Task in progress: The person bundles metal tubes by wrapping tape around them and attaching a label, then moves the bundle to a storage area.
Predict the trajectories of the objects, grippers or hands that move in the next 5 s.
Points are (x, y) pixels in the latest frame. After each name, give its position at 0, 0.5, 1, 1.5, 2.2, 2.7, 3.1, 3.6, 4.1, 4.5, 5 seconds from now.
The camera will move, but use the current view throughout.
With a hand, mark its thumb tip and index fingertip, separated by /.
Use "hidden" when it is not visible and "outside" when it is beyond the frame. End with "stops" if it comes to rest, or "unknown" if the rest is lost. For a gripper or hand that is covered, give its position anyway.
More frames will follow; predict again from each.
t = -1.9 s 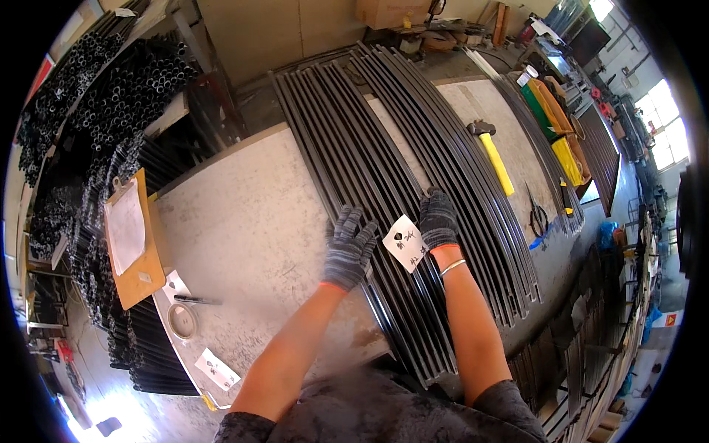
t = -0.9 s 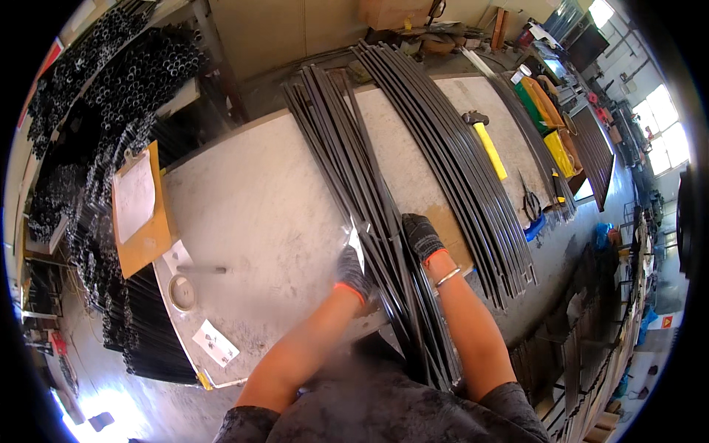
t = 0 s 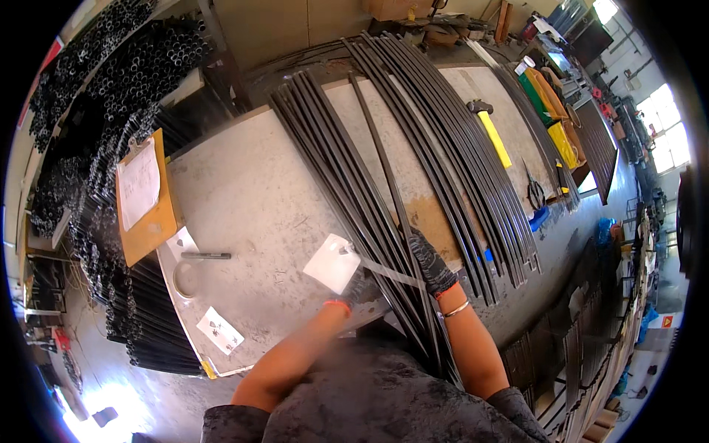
bundle of dark metal tubes: (366, 221) (345, 224) (340, 220) (350, 233) (348, 227) (347, 224) (338, 222) (338, 220) (340, 230) (348, 221) (346, 224)
white paper label with handwriting: (332, 264) (361, 254) (347, 275) (417, 194) (391, 268) (384, 286) (379, 278) (376, 268) (387, 277) (417, 271) (412, 279)
clear plastic tying strip: (390, 274) (381, 264) (389, 253) (399, 237) (410, 245) (407, 255) (352, 279) (339, 274) (357, 275) (388, 270) (366, 284)
left hand: (354, 248)/(364, 248) (338, 267)/(331, 259) (316, 238)/(324, 247) (353, 147)/(364, 163) (366, 255)/(366, 256) (363, 270)/(368, 269) (336, 274)/(344, 270) (326, 269)/(333, 262) (358, 284)/(358, 270) (353, 273)/(360, 272) (387, 269)/(398, 267)
right hand: (408, 241)/(401, 226) (377, 265)/(391, 223) (374, 262)/(389, 226) (396, 248)/(395, 238) (405, 249)/(389, 244) (404, 249)/(393, 251) (398, 235)/(395, 234) (392, 229)/(396, 234) (384, 260)/(383, 260) (393, 278)/(382, 284) (394, 287)/(385, 287)

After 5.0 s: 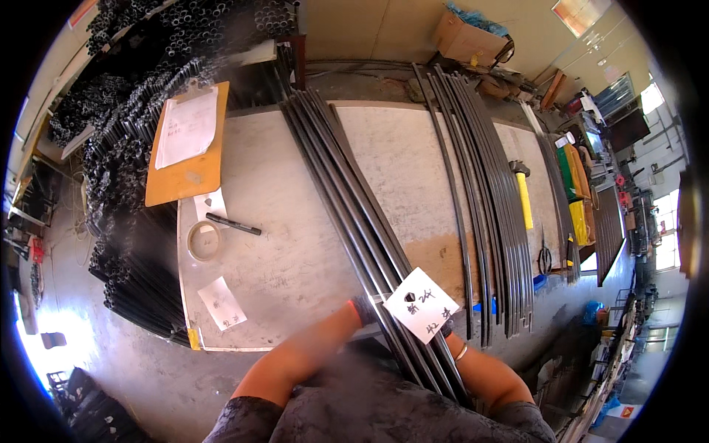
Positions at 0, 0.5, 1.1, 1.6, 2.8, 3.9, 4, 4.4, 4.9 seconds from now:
bundle of dark metal tubes: (374, 238) (373, 241) (370, 231) (374, 232) (350, 257) stops
white paper label with handwriting: (421, 306) (418, 309) (377, 311) (377, 311) hidden hidden hidden hidden hidden
clear plastic tying strip: (377, 299) (376, 303) hidden hidden (355, 296) (371, 291) (372, 294) (367, 295) (359, 294)
left hand: (401, 291)/(410, 291) (374, 276)/(383, 273) (389, 271)/(402, 260) (397, 284)/(410, 264) (364, 310)/(365, 293) (355, 302)/(364, 297) (361, 299)/(366, 297) (363, 295)/(361, 303) (349, 278)/(357, 286)
right hand: (402, 309)/(393, 306) (416, 300)/(413, 289) (396, 287)/(394, 280) (400, 288)/(400, 278) (372, 301)/(374, 294) (377, 311)/(379, 300) (380, 312)/(379, 303) (382, 311)/(389, 269) (364, 307)/(362, 298)

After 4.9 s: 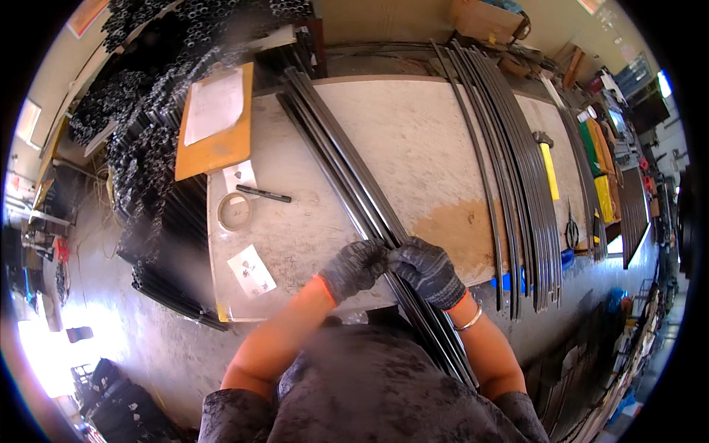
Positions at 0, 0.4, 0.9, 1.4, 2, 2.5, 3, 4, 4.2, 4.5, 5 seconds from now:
bundle of dark metal tubes: (377, 218) (371, 216) (374, 216) (373, 217) (374, 216) (369, 223) (372, 225) (365, 227) stops
clear plastic tying strip: (389, 257) (394, 259) (399, 257) (396, 259) (400, 256) (401, 259) (397, 260) (385, 231) (388, 230) (391, 243) (397, 246)
left hand: (378, 241)/(386, 250) (384, 248)/(390, 255) (395, 255)/(393, 249) (374, 253)/(371, 245) (389, 254)/(387, 244) (380, 261)/(378, 244) (395, 258)/(397, 268) (385, 264)/(387, 265) (386, 265)/(388, 267) (386, 265)/(385, 270) (386, 269)/(387, 258)
right hand: (394, 269)/(392, 259) (401, 265)/(401, 254) (416, 265)/(418, 261) (418, 264)/(418, 258) (407, 260)/(410, 253) (421, 250)/(419, 252) (405, 262)/(406, 260) (411, 247)/(414, 237) (398, 266)/(397, 257) (393, 271)/(393, 259) (395, 270)/(397, 261)

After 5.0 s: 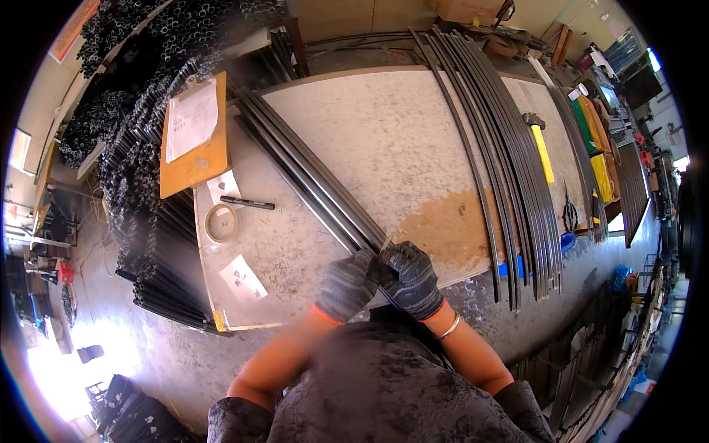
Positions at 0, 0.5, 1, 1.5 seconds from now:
clear plastic tying strip: (384, 246) (383, 247) (376, 248) (375, 267)

